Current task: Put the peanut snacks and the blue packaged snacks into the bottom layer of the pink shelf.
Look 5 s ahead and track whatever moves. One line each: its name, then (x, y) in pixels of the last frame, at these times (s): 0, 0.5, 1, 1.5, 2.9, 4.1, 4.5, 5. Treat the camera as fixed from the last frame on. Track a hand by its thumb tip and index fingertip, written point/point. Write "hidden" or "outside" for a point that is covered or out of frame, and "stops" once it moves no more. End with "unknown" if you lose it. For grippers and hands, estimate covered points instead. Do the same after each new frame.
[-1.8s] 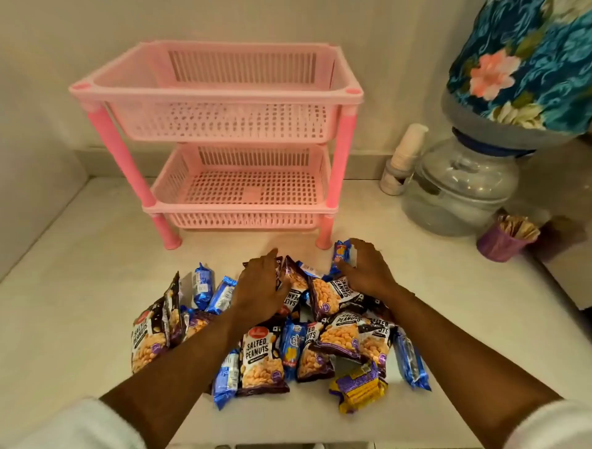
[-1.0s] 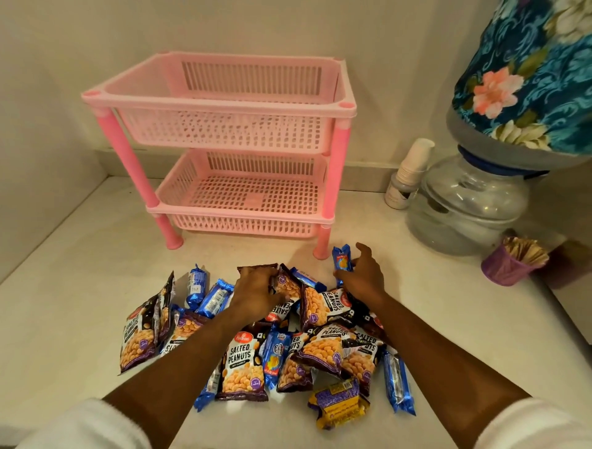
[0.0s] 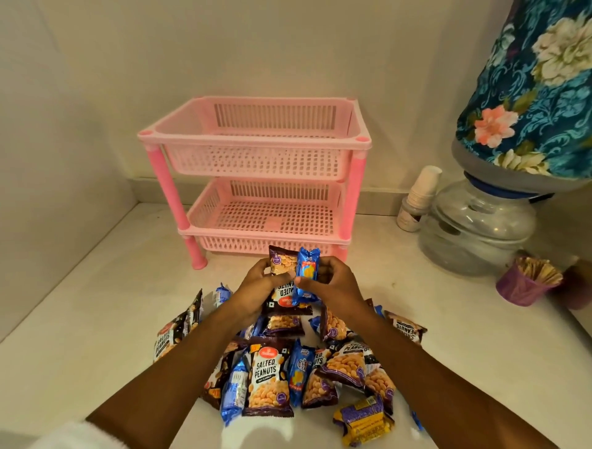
salted peanuts packet: (285, 280) (248, 252) (225, 211) (229, 214) (239, 228) (227, 225) stops
blue snack pack: (306, 273) (275, 246) (254, 210) (256, 211) (251, 226) stops
salted peanuts packet: (282, 324) (282, 324) (282, 324) (282, 324) (282, 324) (282, 324) (289, 311) (283, 287)
blue snack pack: (321, 299) (321, 299) (321, 299) (321, 299) (321, 299) (321, 299) (315, 297) (320, 277)
left hand: (294, 274)/(288, 263) (254, 245)/(247, 235) (233, 208)/(225, 195) (229, 202)/(218, 195) (228, 230)/(237, 220) (279, 287)/(266, 284) (291, 302)/(277, 285) (290, 285)/(280, 257)
right hand: (296, 279)/(309, 263) (263, 250)/(280, 237) (250, 204)/(256, 205) (248, 210)/(259, 214) (245, 229)/(267, 225) (319, 286)/(327, 278) (311, 305)/(319, 288) (318, 269)/(319, 261)

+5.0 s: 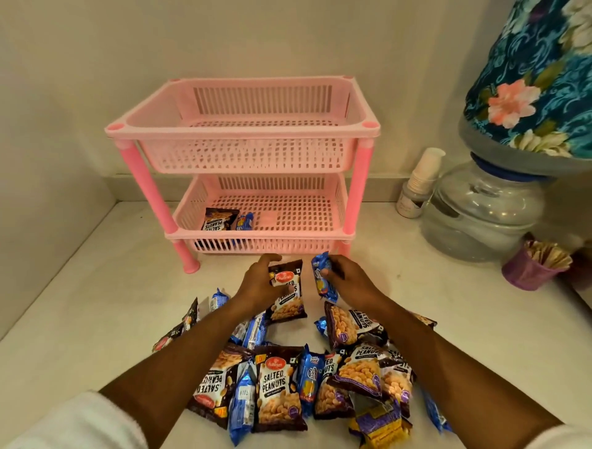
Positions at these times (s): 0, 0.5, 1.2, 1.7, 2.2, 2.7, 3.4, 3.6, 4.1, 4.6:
salted peanuts packet: (286, 290) (282, 266) (261, 200) (271, 217) (272, 221) (274, 220) (266, 220) stops
blue snack pack: (324, 276) (314, 263) (294, 197) (298, 219) (294, 225) stops
left hand: (294, 288)/(279, 257) (287, 255)/(284, 256) (258, 193)/(258, 185) (268, 218)/(257, 205) (270, 226)/(272, 208) (268, 227)/(273, 217) (274, 219)/(279, 209) (279, 216)/(287, 214) (314, 314)/(314, 304) (329, 340)/(330, 310)
right hand: (322, 269)/(321, 260) (311, 252)/(304, 250) (291, 189)/(293, 191) (294, 216)/(303, 218) (289, 225)/(303, 222) (292, 228)/(304, 220) (293, 216)/(303, 208) (308, 216)/(310, 212) (339, 303)/(357, 289) (350, 327)/(357, 299)

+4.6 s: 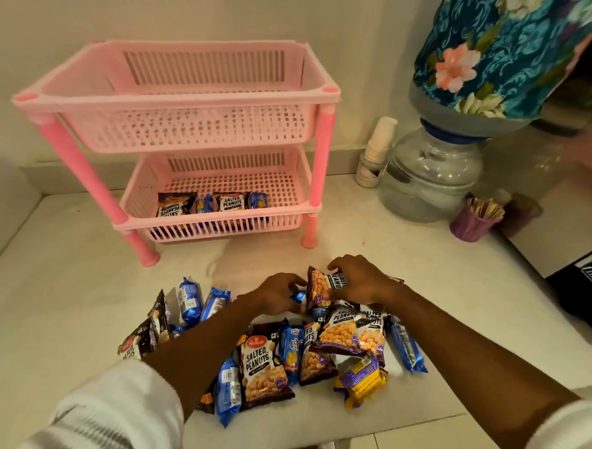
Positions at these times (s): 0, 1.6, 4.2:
salted peanuts packet: (325, 287) (285, 221) (274, 197)
blue snack pack: (299, 296) (242, 219) (268, 173)
left hand: (306, 311)/(304, 283) (241, 211)/(245, 214) (249, 168)/(249, 161)
right hand: (325, 295)/(329, 268) (278, 220)/(278, 210) (283, 197)/(283, 188)

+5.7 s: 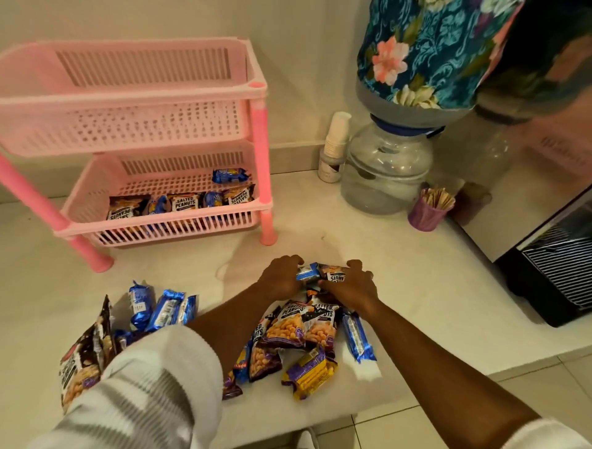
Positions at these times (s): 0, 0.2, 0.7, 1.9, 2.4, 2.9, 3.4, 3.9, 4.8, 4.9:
salted peanuts packet: (334, 274) (335, 272) (305, 244) (205, 176) (204, 182) (203, 187) (210, 184) (202, 179) stops
blue snack pack: (308, 272) (306, 271) (278, 248) (139, 175) (163, 181) (181, 186) stops
left hand: (304, 284)/(301, 261) (302, 282)/(300, 262) (272, 248)/(276, 239) (136, 163)/(144, 166) unknown
right hand: (317, 281)/(346, 266) (322, 282)/(350, 262) (292, 255)/(303, 239) (196, 168)/(199, 162) unknown

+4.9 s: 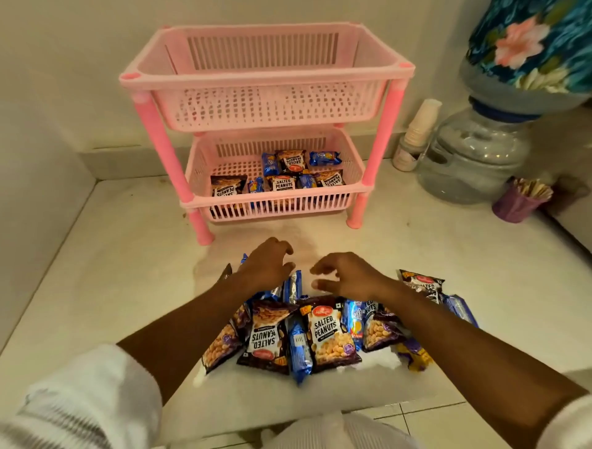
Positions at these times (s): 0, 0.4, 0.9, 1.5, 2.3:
salted peanuts packet: (329, 333) (324, 332) (323, 314) (321, 254) (291, 231)
blue snack pack: (273, 293) (281, 274) (286, 277) (287, 261) (257, 232)
left hand: (293, 263)/(290, 251) (282, 276)/(279, 264) (283, 283)/(279, 267) (289, 263)/(284, 244) (282, 225)/(275, 217)
right hand: (313, 284)/(312, 272) (327, 301)/(325, 297) (331, 281)/(335, 287) (343, 228)/(337, 235) (294, 194)/(293, 204)

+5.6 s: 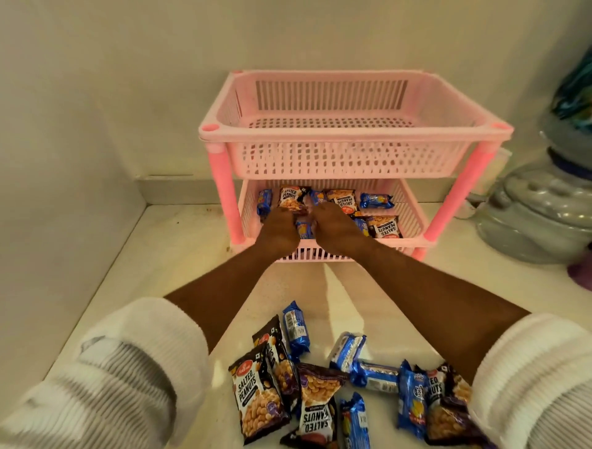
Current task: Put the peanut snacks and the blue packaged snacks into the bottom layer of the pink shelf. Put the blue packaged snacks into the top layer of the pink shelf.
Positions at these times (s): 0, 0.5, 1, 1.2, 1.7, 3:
blue snack pack: (347, 352) (347, 352) (347, 352) (349, 342) (343, 339) (329, 262)
blue snack pack: (413, 398) (413, 398) (413, 398) (413, 398) (409, 397) (379, 253)
left hand: (289, 227)/(295, 214) (315, 280)/(322, 264) (360, 344)/(356, 327) (364, 355)/(353, 331) (350, 368)/(345, 329) (342, 271)/(335, 247)
right hand: (321, 228)/(312, 220) (369, 273)/(361, 256) (403, 341)/(397, 331) (415, 366)/(409, 349) (403, 407)/(389, 352) (389, 273)/(377, 249)

